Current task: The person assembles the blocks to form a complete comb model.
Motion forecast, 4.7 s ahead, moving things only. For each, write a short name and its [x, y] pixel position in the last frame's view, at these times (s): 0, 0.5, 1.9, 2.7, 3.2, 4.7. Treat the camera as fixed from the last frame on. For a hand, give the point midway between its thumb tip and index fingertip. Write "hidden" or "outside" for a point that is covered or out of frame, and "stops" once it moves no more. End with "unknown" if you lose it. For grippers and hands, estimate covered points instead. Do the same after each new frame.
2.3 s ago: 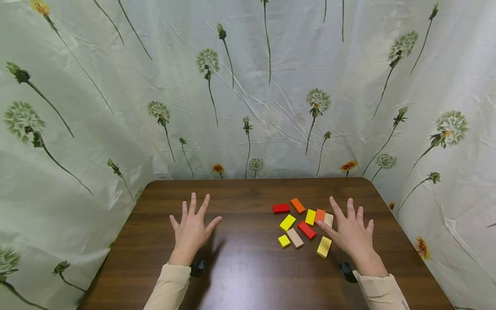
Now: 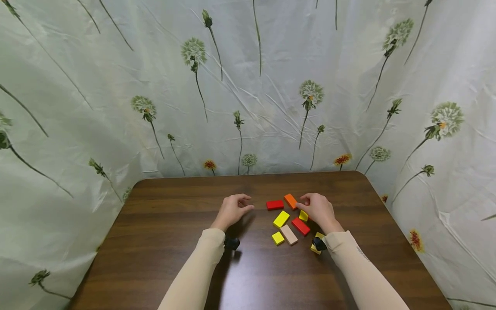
red rectangular block: [275, 205] [275, 205] [275, 204] [275, 203] [269, 202] [222, 196]
left hand: [250, 204] [259, 204] [270, 206] [268, 206] [263, 206] [216, 201]

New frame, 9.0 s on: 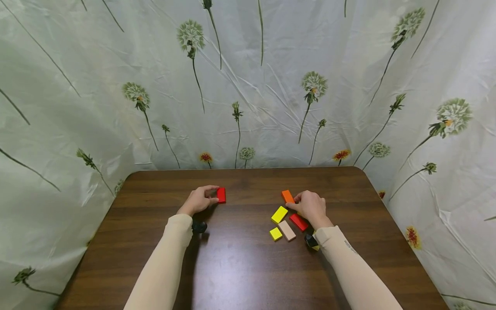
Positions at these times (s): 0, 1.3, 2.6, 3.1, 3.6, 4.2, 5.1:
orange rectangular block: [288, 197] [289, 197] [276, 195] [259, 202] [243, 211] [235, 215] [230, 215]
right hand: [290, 205] [292, 204] [278, 203] [260, 211] [244, 219] [236, 223] [229, 225]

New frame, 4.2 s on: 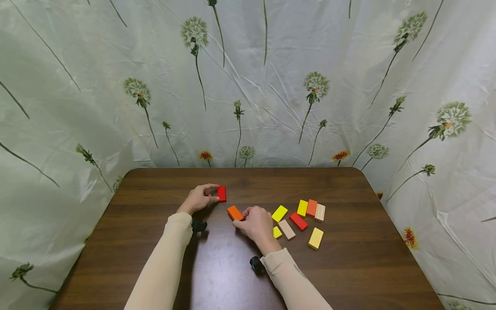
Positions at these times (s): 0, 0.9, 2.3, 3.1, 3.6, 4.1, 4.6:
orange rectangular block: [236, 214] [230, 213] [226, 212] stops
right hand: [236, 222] [230, 223] [225, 221] [222, 220] [221, 219] [222, 219] [223, 215]

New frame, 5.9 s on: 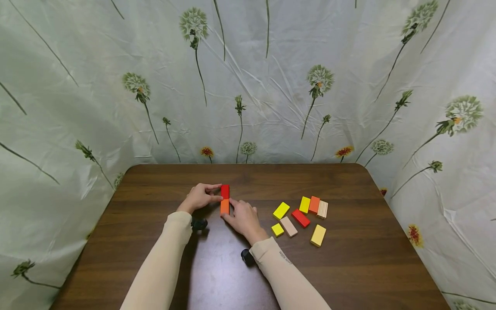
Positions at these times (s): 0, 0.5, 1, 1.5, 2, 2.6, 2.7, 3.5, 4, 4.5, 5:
bright yellow rectangular block: [281, 210] [281, 210] [281, 210] [281, 210] [281, 210] [281, 210] [281, 210] [281, 210] [281, 210] [277, 210] [271, 211]
right hand: [222, 208] [222, 208] [222, 208] [223, 208] [228, 207] [245, 205] [249, 204] [276, 207] [279, 212] [275, 213] [268, 212]

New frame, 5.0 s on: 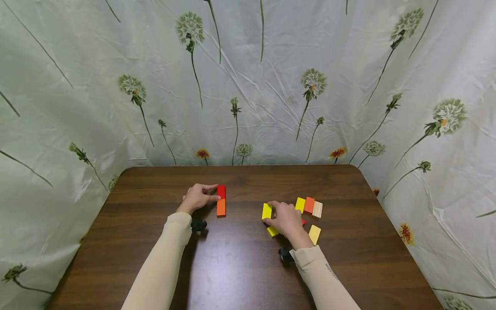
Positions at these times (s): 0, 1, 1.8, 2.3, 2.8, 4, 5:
bright yellow rectangular block: [267, 211] [262, 212] [259, 214] [248, 216] [232, 223] [224, 226] [220, 223]
right hand: [264, 213] [259, 213] [255, 218] [244, 221] [229, 229] [220, 234] [219, 236]

